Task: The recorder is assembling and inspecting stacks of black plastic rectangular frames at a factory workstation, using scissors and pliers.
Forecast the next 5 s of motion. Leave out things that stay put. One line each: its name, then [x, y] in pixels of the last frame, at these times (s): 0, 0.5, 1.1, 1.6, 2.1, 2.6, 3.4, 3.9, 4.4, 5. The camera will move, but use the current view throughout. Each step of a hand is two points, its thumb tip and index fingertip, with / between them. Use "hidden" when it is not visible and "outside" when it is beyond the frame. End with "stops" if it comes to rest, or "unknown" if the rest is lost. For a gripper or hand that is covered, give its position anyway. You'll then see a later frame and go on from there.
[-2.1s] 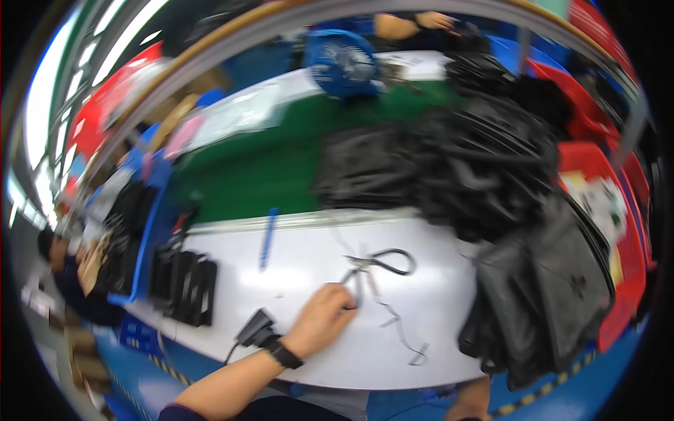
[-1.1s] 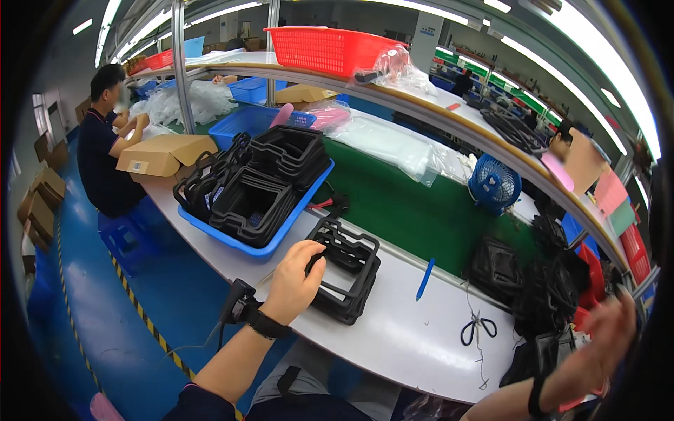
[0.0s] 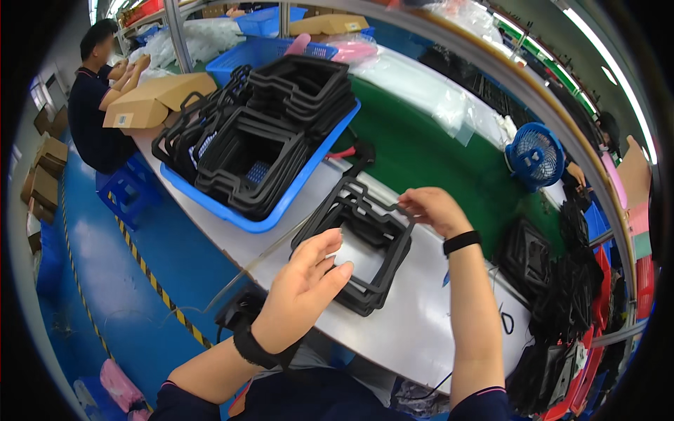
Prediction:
stack of black plastic frames: [356, 244] [347, 251] [373, 281] [368, 283] [368, 281] [366, 285] [373, 292] [366, 293] [377, 290] [378, 287]
left hand: [342, 272]/[341, 238] [370, 200]/[360, 220] [361, 281]/[379, 267] [353, 284]/[366, 272] [354, 275]/[365, 268] [356, 277]/[363, 272] [361, 277]/[369, 277] [353, 286]/[361, 285] [362, 285]/[372, 278] [358, 280]/[381, 284]
right hand: [410, 195]/[405, 206] [368, 223]/[369, 234] [403, 288]/[403, 260] [405, 290]/[401, 272] [407, 276]/[398, 259] [382, 286]/[367, 277] [379, 301]/[375, 280] [381, 301]/[375, 281] [397, 292]/[396, 277] [390, 289]/[388, 270]

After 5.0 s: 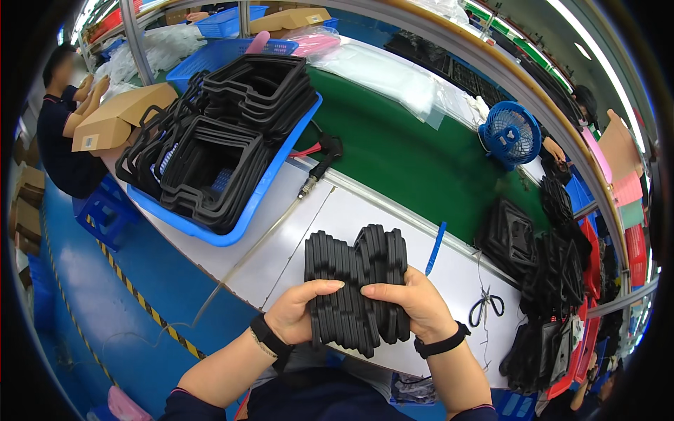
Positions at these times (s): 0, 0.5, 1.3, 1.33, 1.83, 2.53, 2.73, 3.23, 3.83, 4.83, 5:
stack of black plastic frames: [356, 288] [355, 287] [359, 293] [355, 294] [356, 293] [351, 294] [348, 295] [342, 298] [340, 299] [339, 298] [335, 296]
left hand: [334, 283]/[359, 284] [328, 280]/[351, 278] [290, 254]/[353, 263] [293, 254]/[352, 263] [315, 266]/[350, 266] [308, 260]/[357, 262] [315, 272]/[360, 270] [313, 280]/[356, 279] [315, 287]/[359, 287] [290, 270]/[340, 271] [289, 266]/[339, 270]
right hand: [368, 290]/[365, 269] [378, 284]/[372, 259] [377, 302]/[372, 267] [378, 302]/[373, 267] [377, 301]/[372, 272] [384, 292]/[409, 249] [378, 294]/[392, 249] [369, 296]/[375, 266] [373, 286]/[383, 271] [385, 291]/[384, 280] [379, 294]/[375, 285]

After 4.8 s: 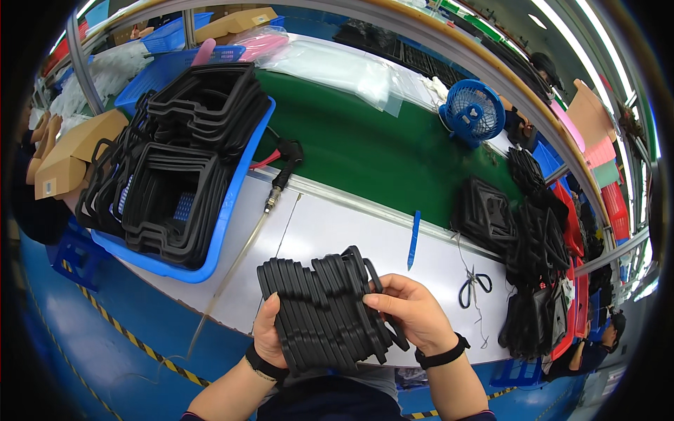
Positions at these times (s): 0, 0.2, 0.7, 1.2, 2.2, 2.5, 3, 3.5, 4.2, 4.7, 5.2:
stack of black plastic frames: [326, 312] [322, 310] [326, 310] [309, 312] [316, 311] [307, 315] [286, 331] [291, 315] [296, 319] [292, 330] [283, 347]
small bunch of black plastic frames: hidden hidden hidden [376, 299] [368, 298] [372, 297] [370, 225] [344, 212] [337, 214] stops
left hand: [271, 293]/[322, 284] [269, 289]/[320, 282] [268, 282]/[321, 278] [253, 271]/[333, 271] [255, 283]/[305, 272] [263, 284]/[322, 275] [220, 304]/[310, 283] [228, 291]/[307, 272] [245, 292]/[295, 280] [219, 293]/[306, 275] [190, 311]/[284, 279]
right hand: [373, 297]/[368, 285] [367, 301]/[361, 291] [360, 306]/[354, 291] [370, 299]/[366, 284] [367, 298]/[360, 282] [370, 298]/[361, 279] [396, 215]/[371, 199] [363, 182]/[363, 189] [338, 313]/[342, 314] [366, 314]/[363, 312] [394, 365]/[387, 367]

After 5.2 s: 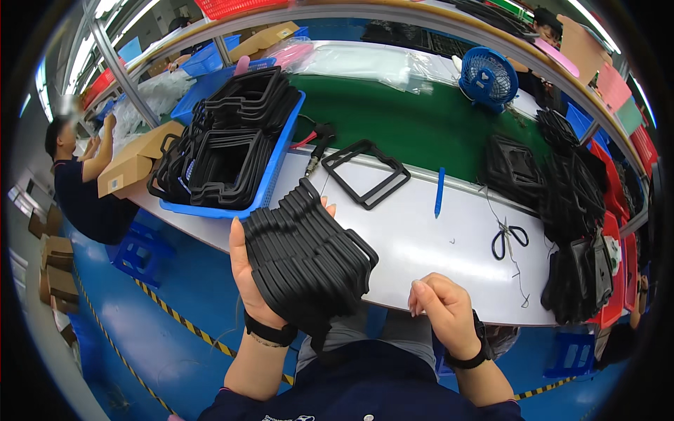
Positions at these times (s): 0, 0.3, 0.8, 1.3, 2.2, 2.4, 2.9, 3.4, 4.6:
stack of black plastic frames: [305, 259] [323, 295] [342, 300] [355, 296] [342, 312] [334, 311] [320, 310] [315, 296] [316, 301]
left hand: [236, 222]/[309, 202] [272, 270]/[326, 261] [301, 359]/[345, 316] [309, 376]/[330, 361] [263, 385]/[306, 333] [285, 379]/[312, 344] [239, 291]/[324, 291] [235, 307]/[314, 263] [249, 285]/[323, 263]
right hand: [412, 297]/[408, 302] [428, 261]/[369, 280] [408, 250]/[335, 256] [423, 230]/[340, 246] [369, 317]/[322, 292] [364, 313]/[315, 287] [345, 338]/[307, 307] [334, 356]/[318, 339] [360, 290]/[359, 265]

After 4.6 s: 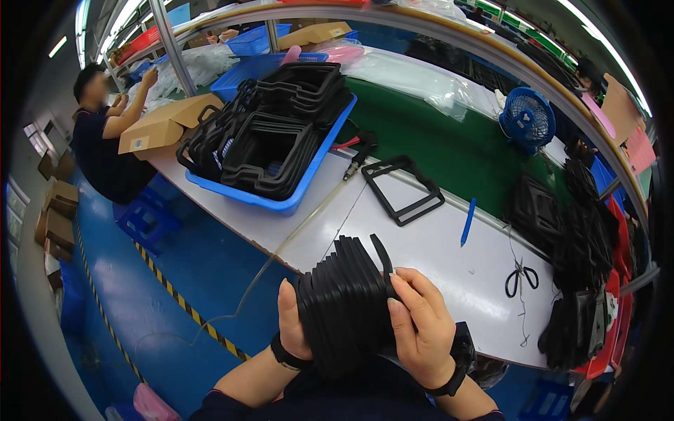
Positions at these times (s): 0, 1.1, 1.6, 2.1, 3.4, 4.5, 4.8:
stack of black plastic frames: [343, 307] [342, 289] [344, 289] [358, 300] [394, 299] hidden hidden
black-handled scissors: [520, 275] [520, 275] [520, 275] [520, 275] [549, 303] [392, 342] [393, 341]
left hand: [274, 279]/[352, 270] [289, 307]/[374, 258] [294, 302]/[370, 251] [298, 279]/[369, 247] [335, 280]/[401, 246] unknown
right hand: [392, 303]/[397, 279] [347, 341]/[343, 311] [353, 338]/[347, 309] [445, 294]/[448, 292] [536, 320]/[542, 289] [391, 359]/[407, 332] [392, 359]/[407, 332]

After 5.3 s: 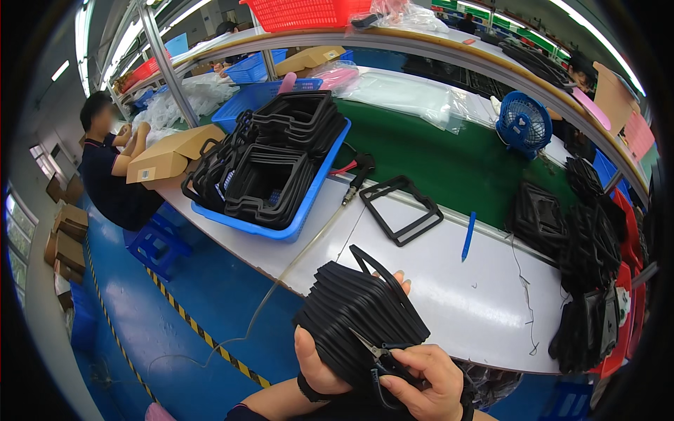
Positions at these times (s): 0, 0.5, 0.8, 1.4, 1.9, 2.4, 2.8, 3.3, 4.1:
stack of black plastic frames: hidden hidden hidden [362, 319] [360, 323] [353, 321] [363, 324] [368, 324] [384, 336]
black-handled scissors: [383, 359] [382, 357] [382, 357] [419, 348] [511, 291] [528, 342] [513, 398] [539, 288] [539, 288]
right hand: [387, 377]/[401, 353] [385, 376]/[399, 351] [386, 376]/[400, 350] [416, 362]/[428, 325] [511, 297]/[517, 289] [526, 354]/[533, 340] [515, 397]/[522, 389] [500, 297]/[490, 294] [469, 292]/[393, 286]

